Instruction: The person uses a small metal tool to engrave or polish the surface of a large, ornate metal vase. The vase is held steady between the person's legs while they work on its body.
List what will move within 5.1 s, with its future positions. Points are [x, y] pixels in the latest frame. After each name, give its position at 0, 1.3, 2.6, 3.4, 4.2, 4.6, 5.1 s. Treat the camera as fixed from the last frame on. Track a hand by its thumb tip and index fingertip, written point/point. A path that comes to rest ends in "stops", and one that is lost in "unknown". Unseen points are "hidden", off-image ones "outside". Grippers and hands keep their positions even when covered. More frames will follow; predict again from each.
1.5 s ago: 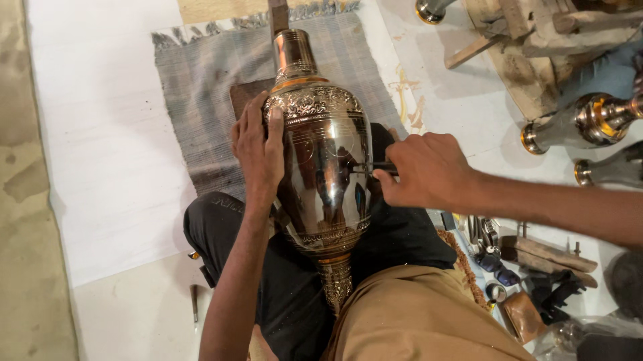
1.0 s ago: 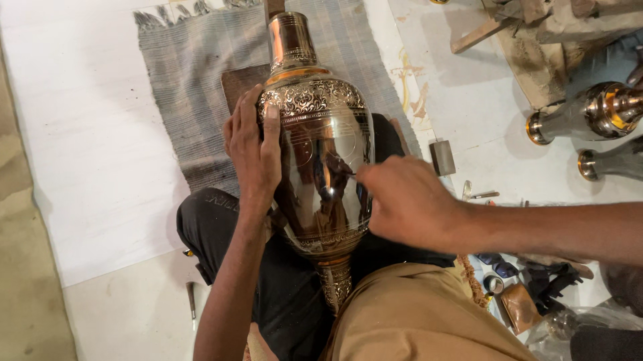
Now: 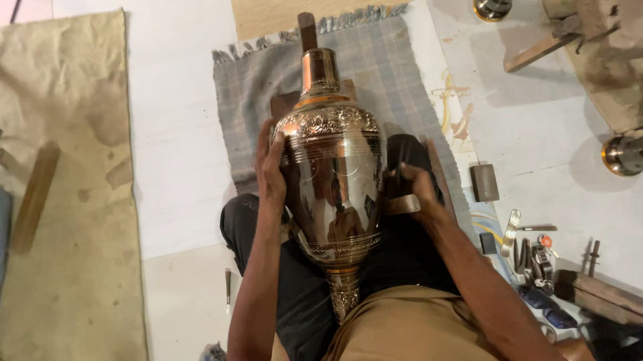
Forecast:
large engraved metal vase: [332, 183] [334, 168] [340, 162] [340, 160] [332, 159] [329, 172] [330, 172]
small metal divider compass: [402, 172] [404, 187] [400, 176] [401, 181] [380, 183] [378, 180] [368, 184]
left hand: [279, 135]/[271, 115] [367, 186]/[320, 145] [369, 187]/[326, 147] [367, 191]/[327, 149] [370, 188]/[326, 147] [282, 121]/[267, 104] [275, 122]/[282, 106]
right hand: [407, 162]/[394, 169] [395, 196]/[395, 170] [399, 184]/[386, 165] [399, 190]/[394, 173] [397, 200]/[390, 180] [387, 189]/[396, 173] [390, 185]/[397, 171]

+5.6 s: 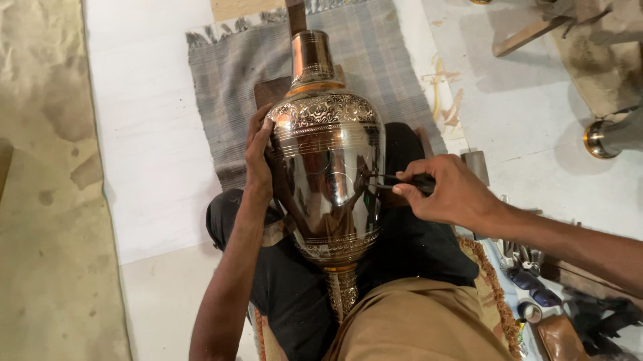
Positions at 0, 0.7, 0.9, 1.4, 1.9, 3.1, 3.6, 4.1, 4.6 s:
large engraved metal vase: [328, 172] [330, 173] [330, 170] [327, 172] [315, 181] [313, 181] [332, 173] [334, 168] [336, 166]
small metal divider compass: [400, 183] [389, 192] [377, 189] [388, 195] [369, 147] [422, 151] [412, 191] [406, 184] [391, 167]
left hand: [266, 124]/[275, 105] [270, 125]/[275, 106] [268, 123]/[275, 104] [264, 125]/[272, 107] [251, 135]/[259, 114] [241, 129]/[256, 136] [358, 187]/[318, 147] [364, 185]/[321, 145] [371, 179]/[323, 146]
right hand: [398, 189]/[399, 179] [398, 203]/[384, 188] [394, 202]/[379, 189] [401, 211]/[422, 201] [393, 155]/[381, 150] [422, 145]/[409, 157] [402, 204]/[404, 168] [395, 195]/[394, 168] [403, 178]/[380, 161]

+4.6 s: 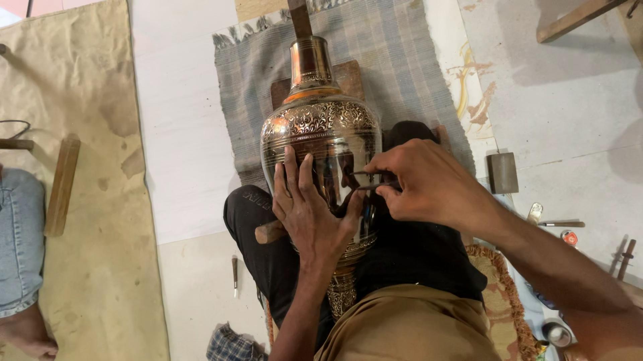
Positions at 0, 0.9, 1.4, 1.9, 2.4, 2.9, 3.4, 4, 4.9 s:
small metal divider compass: [376, 180] [374, 177] [375, 178] [391, 189] [386, 193] [385, 193] [370, 186] [359, 187] [382, 177]
left hand: [361, 190]/[306, 157] [363, 190]/[307, 158] [365, 191]/[309, 160] [360, 191]/[311, 160] [360, 192]/[311, 159] [360, 192]/[311, 159] [347, 197]/[309, 155] [281, 121]/[279, 102] [278, 120]/[276, 98]
right hand: [386, 194]/[367, 174] [379, 185]/[362, 166] [384, 189]/[372, 172] [379, 201]/[383, 177] [380, 207]/[379, 180] [382, 210]/[378, 179] [385, 192]/[387, 177] [387, 194]/[401, 177] [382, 186]/[410, 177]

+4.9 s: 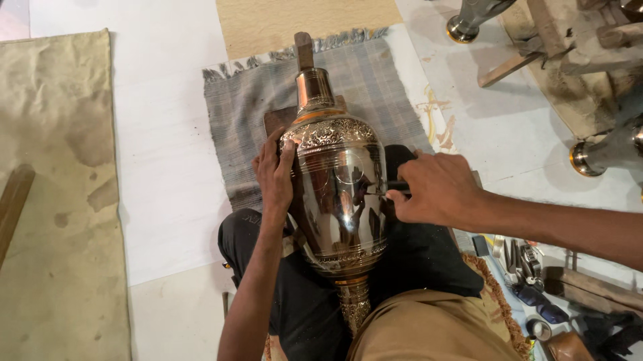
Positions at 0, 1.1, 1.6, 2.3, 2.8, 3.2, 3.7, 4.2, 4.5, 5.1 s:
large engraved metal vase: [335, 193] [332, 201] [326, 198] [330, 190] [337, 185] [334, 187] [323, 192] [322, 201] [319, 201] [335, 189]
small metal divider compass: [392, 188] [374, 195] [382, 155] [387, 174] hidden hidden hidden [377, 185] [375, 185] [409, 207]
left hand: [289, 145]/[281, 129] [283, 154]/[277, 137] [280, 155]/[275, 137] [263, 148]/[281, 148] [266, 155]/[276, 149] [260, 158]/[256, 159] [257, 151]/[273, 145] [254, 159]/[275, 161] [249, 161]/[254, 159] [361, 196]/[318, 164]
right hand: [393, 195]/[416, 186] [396, 182]/[401, 189] [372, 148]/[371, 162] [394, 151]/[398, 169] [377, 174]/[367, 175] [373, 170]/[361, 176] [365, 164]/[354, 172] [370, 166]/[374, 179] [369, 172]/[374, 191] [401, 222]/[396, 184]

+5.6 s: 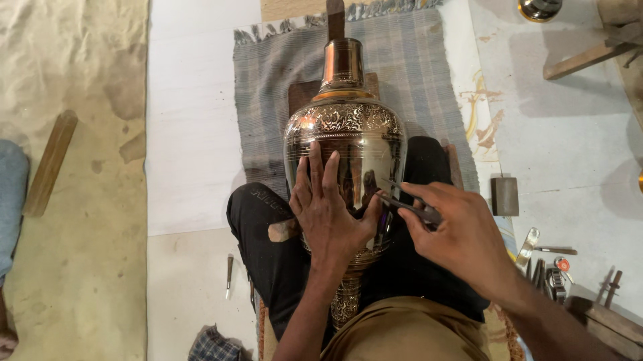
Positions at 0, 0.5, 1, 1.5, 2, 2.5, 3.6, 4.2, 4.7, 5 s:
small metal divider compass: [412, 204] [393, 183] [395, 184] [395, 184] [413, 197] [412, 204] [383, 187] [397, 188] [391, 183] [422, 193]
left hand: [375, 196]/[333, 155] [381, 194]/[333, 156] [382, 194]/[334, 156] [385, 196]/[336, 158] [381, 199]/[338, 160] [382, 200]/[339, 161] [384, 201]/[339, 160] [388, 205]/[346, 159] [396, 202]/[349, 157] [397, 207]/[350, 161]
right hand: [402, 219]/[401, 185] [409, 197]/[401, 186] [408, 197]/[397, 173] [411, 201]/[396, 183] [404, 212]/[406, 195] [402, 219]/[402, 188] [411, 203]/[410, 194] [411, 201]/[424, 180] [418, 195]/[418, 180] [420, 205]/[425, 186]

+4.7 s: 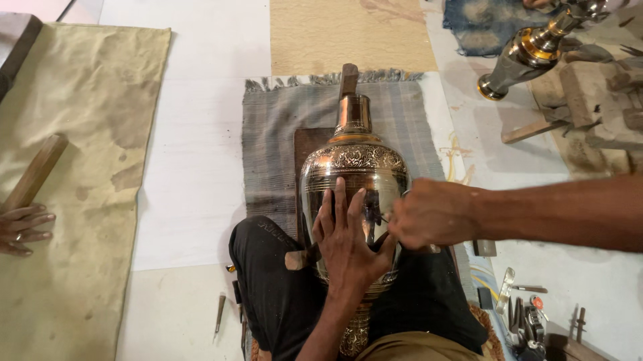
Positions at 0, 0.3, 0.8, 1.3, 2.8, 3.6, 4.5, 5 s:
large engraved metal vase: [354, 211] [352, 215] [352, 217] [348, 207] [334, 226] [321, 228] [361, 217] [362, 214]
small metal divider compass: [387, 218] [415, 225] [403, 222] [377, 218] hidden [407, 211] [426, 241] [417, 224]
left hand: [395, 232]/[358, 190] [397, 236]/[359, 193] [396, 243]/[364, 191] [389, 239]/[360, 189] [313, 169]/[293, 158] [270, 171]/[272, 166] [386, 233]/[347, 195] [388, 232]/[349, 196]
right hand: [410, 228]/[411, 214] [415, 235]/[416, 220] [414, 236]/[426, 230] [394, 238]/[394, 236] [371, 205]/[357, 209] [396, 206]/[399, 223] [413, 250]/[416, 220] [413, 238]/[403, 217]

